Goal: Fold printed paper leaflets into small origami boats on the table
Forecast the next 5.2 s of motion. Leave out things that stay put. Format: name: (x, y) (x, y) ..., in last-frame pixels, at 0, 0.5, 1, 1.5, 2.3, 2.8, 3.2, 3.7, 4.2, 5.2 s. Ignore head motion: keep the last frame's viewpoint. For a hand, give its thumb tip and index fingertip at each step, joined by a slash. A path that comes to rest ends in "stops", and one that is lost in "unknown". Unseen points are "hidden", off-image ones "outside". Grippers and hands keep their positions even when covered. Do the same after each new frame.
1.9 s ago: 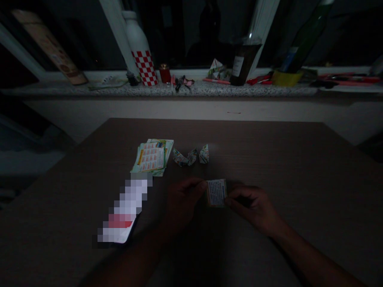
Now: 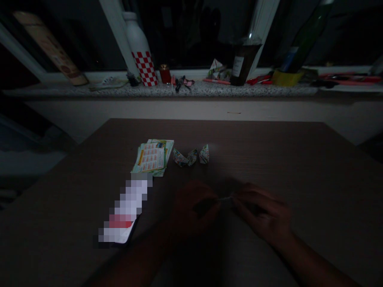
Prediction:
folded green and white printed leaflet: (225, 199) (221, 204) (220, 205) (220, 200) (228, 209) (227, 210) (230, 210) (230, 207) (226, 195) (226, 195)
left hand: (219, 204)/(219, 202) (218, 211)/(222, 210) (212, 209)/(216, 209) (203, 199)/(207, 199) (225, 217)/(227, 218) (225, 218)/(226, 218) (224, 217)/(229, 217) (222, 212)/(228, 210) (210, 199)/(213, 199) (224, 215)/(219, 184)
right hand: (236, 203)/(233, 203) (228, 215)/(222, 215) (230, 216)/(223, 218) (235, 209)/(231, 210) (232, 218)/(231, 223) (231, 218)/(231, 222) (234, 214)/(234, 217) (237, 208)/(239, 213) (248, 194)/(248, 196) (229, 205)/(231, 174)

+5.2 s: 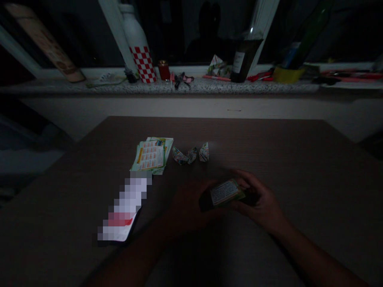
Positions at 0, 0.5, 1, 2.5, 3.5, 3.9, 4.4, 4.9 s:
folded green and white printed leaflet: (226, 193) (227, 190) (228, 200) (227, 202) (226, 199) (225, 201) (225, 198) (225, 198)
left hand: (224, 213)/(219, 182) (215, 197)/(218, 177) (201, 204)/(225, 191) (215, 200)/(213, 201) stops
right hand: (229, 203)/(231, 172) (235, 192)/(231, 172) (236, 193)/(227, 192) (231, 211)/(220, 197) (228, 206)/(221, 184) (231, 205)/(217, 190) (225, 208)/(215, 200) (227, 209)/(218, 200)

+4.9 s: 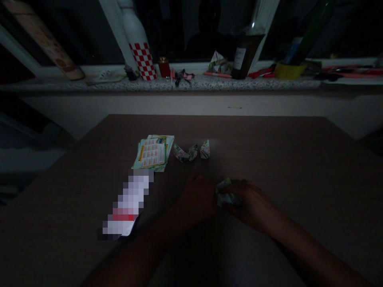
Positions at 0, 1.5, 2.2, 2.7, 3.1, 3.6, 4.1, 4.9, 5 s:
left hand: (216, 196)/(213, 195) (215, 200)/(207, 196) (217, 200)/(226, 188) (220, 197)/(222, 198) (222, 199)/(222, 195) (222, 197)/(223, 198) (212, 189)/(213, 188) (222, 196)/(221, 198) (225, 199)/(223, 202)
right hand: (228, 205)/(219, 196) (230, 205)/(214, 193) (228, 197)/(221, 189) (232, 198)/(228, 194) (232, 199)/(225, 198) (232, 200)/(223, 202) (237, 199)/(230, 197) (234, 198)/(234, 197) (232, 200)/(235, 200)

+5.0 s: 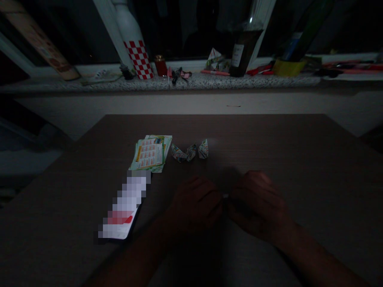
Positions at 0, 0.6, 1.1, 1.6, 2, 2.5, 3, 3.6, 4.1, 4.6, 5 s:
folded green and white printed leaflet: (226, 196) (227, 190) (223, 192) (221, 191) (222, 193) (231, 189) (231, 189) (227, 204) (226, 199) (221, 194) (218, 197)
left hand: (223, 201)/(221, 203) (219, 201)/(217, 207) (217, 199)/(218, 200) (212, 190)/(211, 191) (214, 194)/(216, 183) (216, 195)/(221, 192) (216, 190)/(218, 190) (214, 187)/(212, 190) (216, 194)/(213, 178) (216, 208)/(220, 209) (208, 206)/(217, 206)
right hand: (230, 201)/(232, 202) (246, 186)/(251, 190) (234, 200)/(233, 200) (233, 201)/(234, 205) (237, 199)/(237, 201) (240, 187)/(237, 186) (228, 193)/(233, 168) (228, 190)/(229, 192) (231, 186)/(229, 188) (230, 193)/(224, 194) (226, 201)/(219, 193)

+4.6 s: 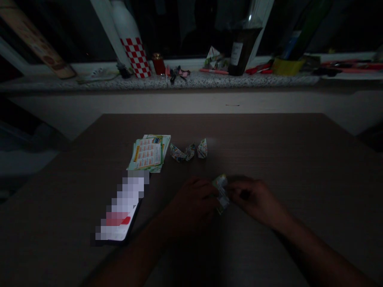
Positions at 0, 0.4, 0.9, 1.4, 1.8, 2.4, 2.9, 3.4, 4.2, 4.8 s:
left hand: (216, 208)/(220, 209) (207, 206)/(216, 206) (210, 197)/(209, 199) (211, 193)/(210, 194) (211, 193)/(210, 192) (212, 192)/(211, 191) (212, 192)/(211, 191) (218, 200)/(209, 191) (197, 194)/(194, 195) (215, 198)/(217, 196)
right hand: (230, 193)/(223, 194) (225, 200)/(218, 193) (226, 204)/(216, 193) (222, 201)/(217, 192) (223, 202)/(217, 192) (225, 202)/(216, 189) (225, 203)/(214, 192) (227, 204)/(214, 192) (226, 204)/(214, 191) (224, 200)/(217, 195)

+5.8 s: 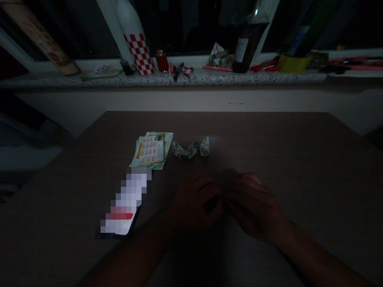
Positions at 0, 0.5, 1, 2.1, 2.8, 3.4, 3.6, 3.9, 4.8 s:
folded green and white printed leaflet: (222, 195) (222, 194) (225, 192) (221, 188) (221, 195) (222, 183) (217, 177) (216, 181) (221, 186)
left hand: (220, 199)/(221, 198) (212, 190)/(212, 190) (221, 196)/(223, 192) (211, 184)/(214, 185) (213, 192)/(220, 180) (216, 190)/(218, 186) (214, 182)/(216, 187) (220, 190)/(220, 186) (214, 185)/(215, 172)
right hand: (228, 202)/(221, 201) (235, 197)/(230, 197) (232, 194)/(229, 192) (239, 184)/(236, 183) (228, 193)/(220, 188) (238, 177)/(226, 179) (229, 186)/(224, 184) (227, 189)/(226, 191) (231, 190)/(228, 190)

